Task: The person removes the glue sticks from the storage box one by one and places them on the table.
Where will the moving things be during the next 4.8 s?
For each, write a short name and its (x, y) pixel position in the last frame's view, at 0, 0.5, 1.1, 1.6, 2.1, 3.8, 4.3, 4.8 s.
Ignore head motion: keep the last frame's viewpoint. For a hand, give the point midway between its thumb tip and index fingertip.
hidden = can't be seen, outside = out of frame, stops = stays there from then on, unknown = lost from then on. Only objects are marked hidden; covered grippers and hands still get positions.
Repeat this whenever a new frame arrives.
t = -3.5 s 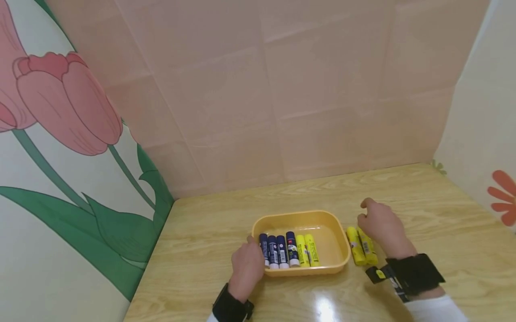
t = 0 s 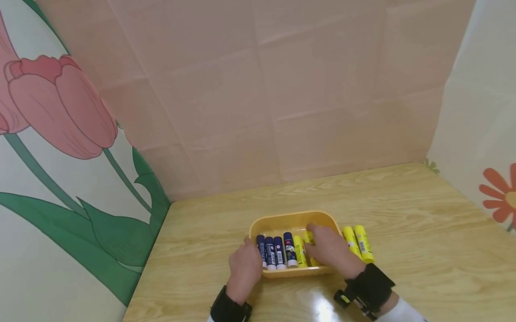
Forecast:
yellow glue stick: (312, 248) (318, 242) (333, 232) (344, 230) (354, 228) hidden (378, 240) (376, 241)
right hand: (320, 237) (325, 231) (341, 220) (352, 218) (363, 216) unknown

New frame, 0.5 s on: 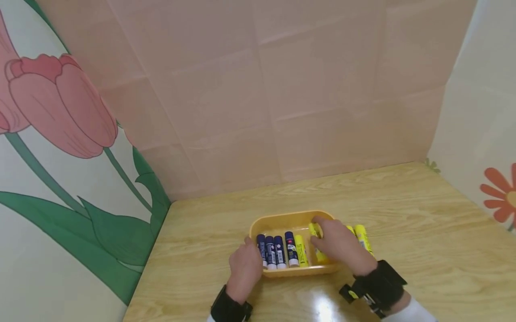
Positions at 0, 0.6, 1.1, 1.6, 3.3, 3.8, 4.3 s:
yellow glue stick: (318, 241) (333, 232) (344, 229) (355, 228) hidden (378, 240) (376, 240)
right hand: (325, 230) (341, 219) (352, 217) (363, 216) unknown

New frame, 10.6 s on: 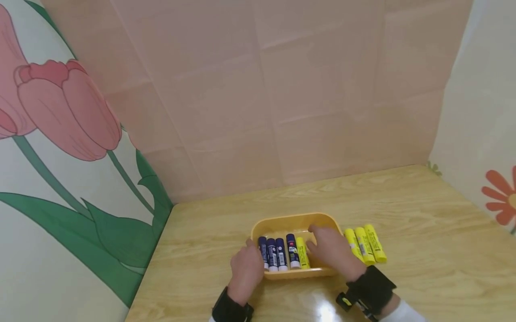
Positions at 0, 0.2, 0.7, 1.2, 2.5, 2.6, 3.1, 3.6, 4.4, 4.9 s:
yellow glue stick: (303, 252) (303, 252) (303, 252) (302, 252) (304, 249) (305, 250) (314, 245) (347, 229) (377, 233) (388, 234)
right hand: (321, 237) (319, 239) (317, 240) (314, 244) (313, 243) (313, 242) (322, 233) (354, 219) unknown

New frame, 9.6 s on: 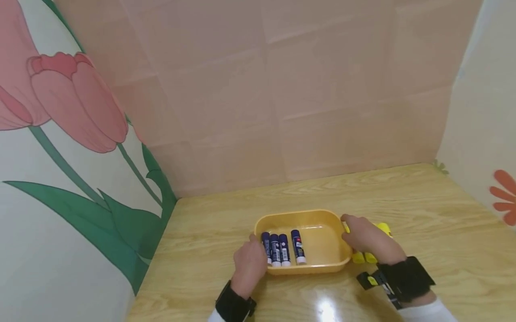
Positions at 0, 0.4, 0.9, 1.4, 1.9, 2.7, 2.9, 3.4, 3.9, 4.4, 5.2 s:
left hand: (270, 241) (269, 241) (270, 241) (270, 241) (272, 242) (311, 240) (313, 244) (313, 242) (313, 238) (313, 238) (308, 235)

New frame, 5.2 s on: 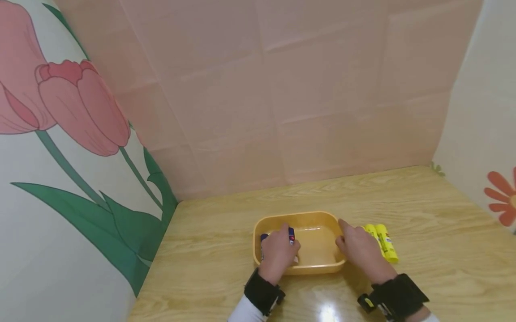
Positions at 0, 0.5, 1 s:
dark blue glue stick with a red logo: (293, 243) (281, 241) (268, 244)
left hand: (306, 236) (294, 229) (282, 232)

